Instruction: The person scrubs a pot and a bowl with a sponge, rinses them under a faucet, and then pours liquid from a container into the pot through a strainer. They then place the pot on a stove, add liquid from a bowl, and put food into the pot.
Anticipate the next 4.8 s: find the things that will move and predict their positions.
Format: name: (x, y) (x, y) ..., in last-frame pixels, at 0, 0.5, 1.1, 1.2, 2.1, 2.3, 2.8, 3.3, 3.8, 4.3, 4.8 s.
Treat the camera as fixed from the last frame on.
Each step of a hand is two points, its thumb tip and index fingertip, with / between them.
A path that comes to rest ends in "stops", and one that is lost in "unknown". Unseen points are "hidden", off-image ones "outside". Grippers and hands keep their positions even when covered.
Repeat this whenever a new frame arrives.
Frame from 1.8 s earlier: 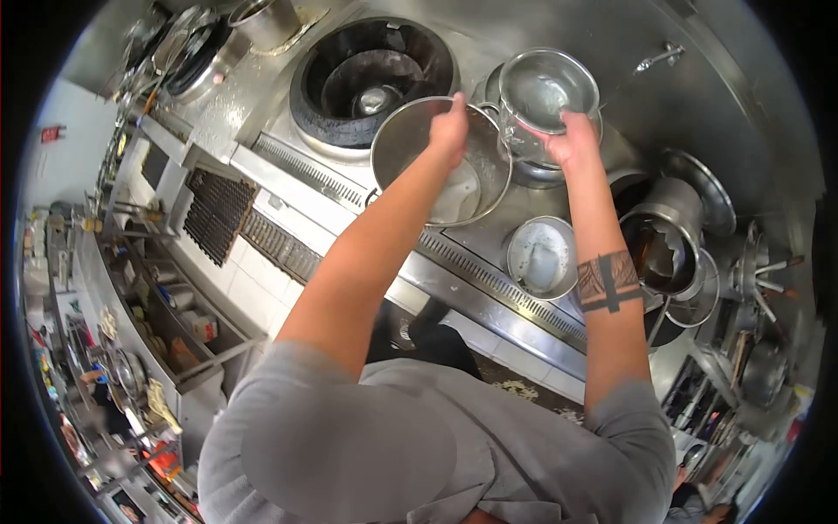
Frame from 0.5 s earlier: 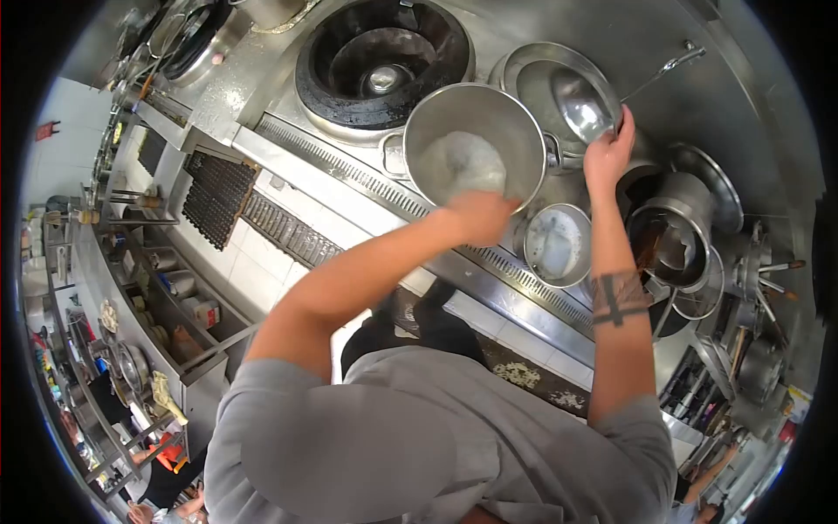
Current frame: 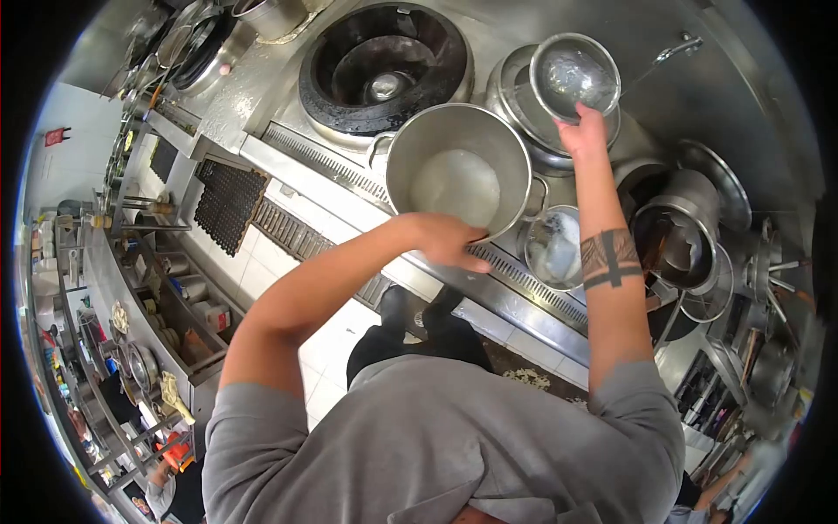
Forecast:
large steel stockpot: (458, 174) (464, 165) (458, 196) (463, 212) (484, 192) (484, 177) (438, 169) (460, 148) (473, 149) (483, 187) (473, 181)
small steel bowl: (575, 79) (484, 80) (618, 225) (619, 243) (627, 235) (640, 169) (561, 96) (518, 52) (584, 85) (547, 89) (547, 89)
left hand: (488, 265)/(479, 236) (479, 121)/(468, 107) (466, 182)/(461, 172) (474, 151)/(463, 150) (409, 137)/(422, 142) (392, 148)/(413, 151) (442, 189)/(427, 196) (511, 211)/(510, 194) (542, 193)/(528, 176) (463, 117)/(452, 126) (389, 129)/(408, 134)
right hand: (579, 100)/(579, 94) (534, 94)/(544, 69) (635, 253)/(643, 242) (635, 270)/(642, 260) (633, 253)/(640, 244) (638, 191)/(638, 183) (570, 103)/(574, 98) (527, 49)/(508, 43) (596, 90)/(591, 91) (575, 195)/(571, 180) (569, 146)/(570, 113)

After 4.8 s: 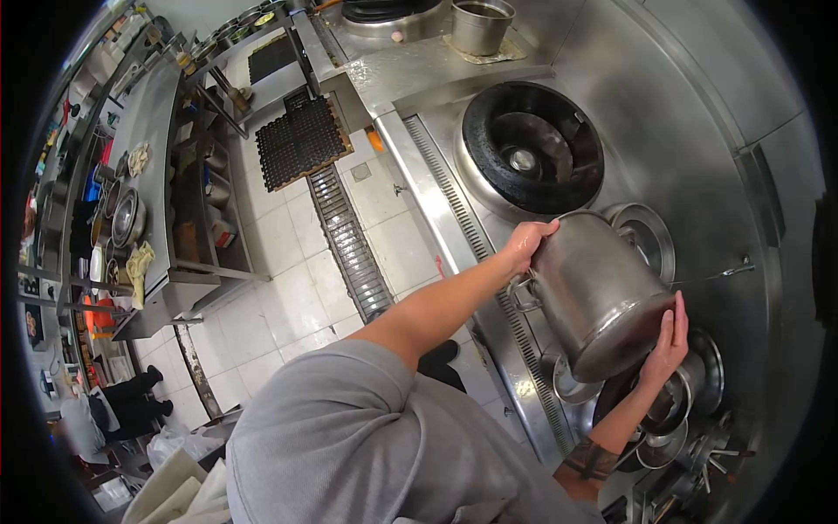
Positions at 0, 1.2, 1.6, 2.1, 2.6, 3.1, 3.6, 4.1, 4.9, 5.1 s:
large steel stockpot: (600, 293) (295, 152) (279, 142) (251, 162) (238, 192) (225, 193) (265, 46) (334, 18) (368, 35) (368, 35)
small pale peeled onion: (397, 37) (397, 37) (397, 37) (394, 37) (404, 31) (416, 24) (429, 18) (441, 18) (283, 20) (232, 111)
left hand: (558, 217)/(563, 229) (270, 110)/(262, 125) (269, 109)/(259, 119) (241, 158)/(237, 162) (230, 187)/(227, 194) (220, 175)/(215, 184) (254, 36)/(248, 37) (336, 4)/(330, 6) (256, 118)/(250, 122) (232, 239)/(230, 248)
right hand: (673, 308)/(679, 290) (398, 232)/(409, 225) (368, 123)/(372, 122) (384, 34)/(383, 23) (388, 42)/(390, 37) (375, 24)/(381, 25) (414, 6)/(423, 8) (427, 1)/(433, 5) (266, 21)/(261, 17) (221, 116)/(208, 115)

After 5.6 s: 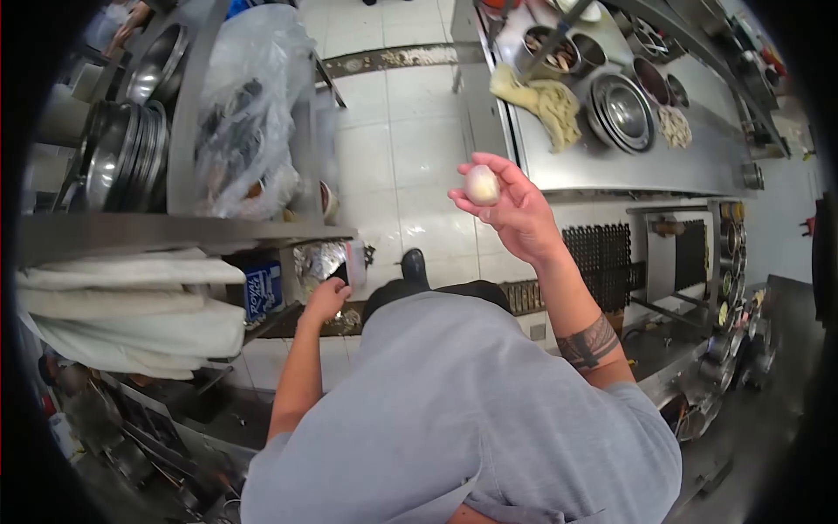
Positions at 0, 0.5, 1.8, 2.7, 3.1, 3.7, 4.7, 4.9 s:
small pale peeled onion: (482, 185) outside outside hidden hidden hidden hidden hidden
left hand: (350, 287)/(343, 284) (322, 284)/(319, 289) (329, 135)/(333, 146) (422, 267)/(437, 265) (488, 293)/(496, 285) (529, 331)/(532, 325) (581, 305)/(575, 295) (572, 271)/(566, 263)
right hand: (481, 206)/(476, 155) (377, 11)/outside outside (347, 113)/(347, 117) (333, 222)/(335, 222) (347, 262)/(347, 261) (611, 475)/(591, 457) (631, 467)/(612, 446)

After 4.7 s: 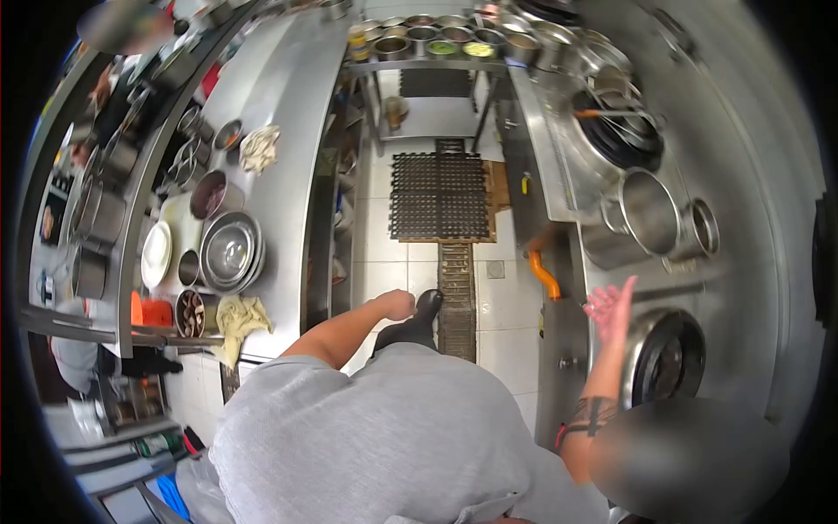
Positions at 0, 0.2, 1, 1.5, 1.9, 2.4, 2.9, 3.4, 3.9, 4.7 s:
large steel stockpot: (632, 220) (632, 220) (547, 138) (392, 67) (300, 67) (304, 64) (278, 65) (280, 77) stops
white cleaning cloth: (259, 148) (259, 148) (259, 148) (259, 140) (298, 131) (288, 128) (271, 143) (265, 149) (277, 152) (277, 152)
left hand: (416, 306)/(409, 306) (392, 296)/(386, 298) (363, 141)/(362, 142) (260, 139)/(247, 143) (283, 118)/(273, 117) (273, 131)/(266, 128) (285, 123)/(272, 124) (280, 136)/(266, 134) (269, 74)/(279, 72) (246, 89)/(258, 89)
right hand: (633, 277)/(609, 285) (639, 220)/(607, 242) (565, 181)/(547, 178) (438, 57)/(436, 61) (325, 46)/(327, 48) (324, 35)/(325, 38) (298, 34)/(307, 46) (286, 50)/(303, 62) (387, 94)/(402, 96) (461, 149)/(470, 156)

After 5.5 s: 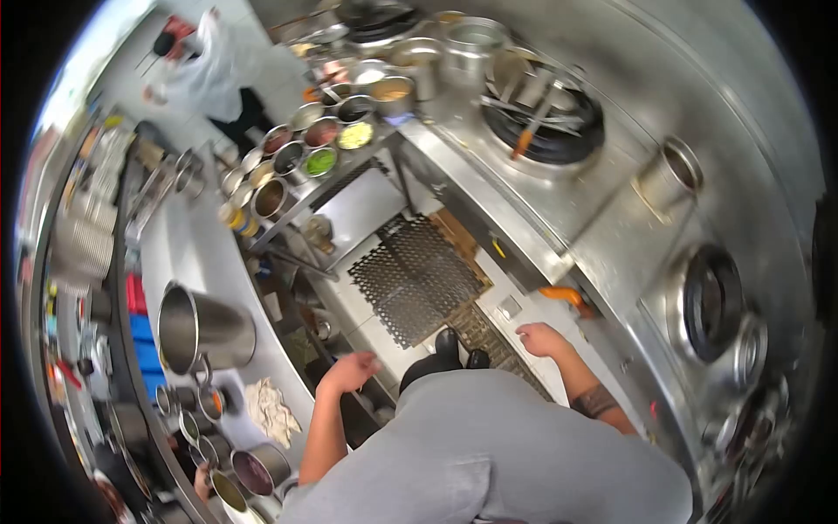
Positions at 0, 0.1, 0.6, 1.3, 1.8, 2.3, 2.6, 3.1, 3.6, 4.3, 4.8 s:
large steel stockpot: (204, 331) (204, 331) (204, 331) (204, 331) (204, 331) (204, 331) (204, 331) (204, 331) (204, 331) (210, 332) (348, 273)
long-handled mesh strainer: (516, 76) (516, 76) (516, 76) (516, 76) (509, 66) (509, 71) (516, 64) (494, 48) (538, 51) (639, 126) (674, 152)
left hand: (378, 360)/(373, 354) (373, 336)/(367, 330) (507, 277)/(501, 276) (487, 111)/(477, 96) (466, 97)/(466, 101) (497, 127)/(495, 144) (488, 113)/(490, 122) (481, 109)/(482, 117) (545, 219)/(537, 214) (194, 356)/(193, 350) (316, 297)/(305, 278)
right hand: (523, 335)/(518, 332) (522, 326)/(516, 323) (643, 248)/(638, 246) (677, 200)/(675, 201) (626, 221)/(623, 220) (601, 266)/(598, 265) (592, 301)/(590, 299) (563, 263)/(559, 265) (524, 150)/(531, 147) (612, 211)/(618, 215) (644, 227)/(648, 230)

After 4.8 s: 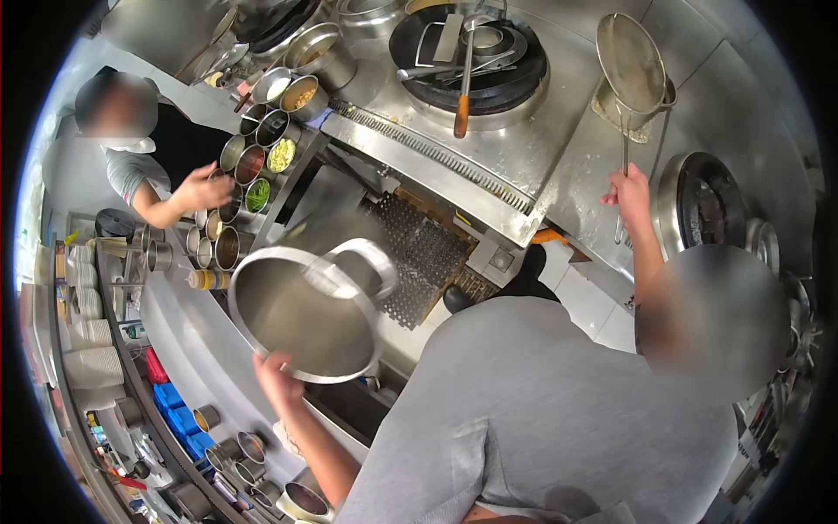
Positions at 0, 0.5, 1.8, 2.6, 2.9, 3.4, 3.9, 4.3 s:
large steel stockpot: (309, 309) (561, 146) (643, 125) (505, 145) (517, 140) stops
long-handled mesh strainer: (631, 64) (667, 51) (736, 163) (556, 105) (523, 120) (508, 118) (532, 120) (576, 99)
wooden-handled ladle: (467, 72) (505, 45) (518, 58) (458, 72) stops
left hand: (282, 353)/(268, 336) (519, 173)/(494, 159) (603, 130)/(599, 122) (491, 143)/(483, 144) (463, 153)/(469, 167) (497, 244)/(503, 245) (429, 241)/(426, 227) (556, 108)/(546, 95)
right hand: (611, 171)/(617, 174) (675, 198)/(677, 196) (697, 269)/(700, 272) (610, 251)/(610, 240) (553, 238)/(560, 246) (498, 242)/(495, 256) (584, 232)/(579, 234) (674, 130)/(668, 136)

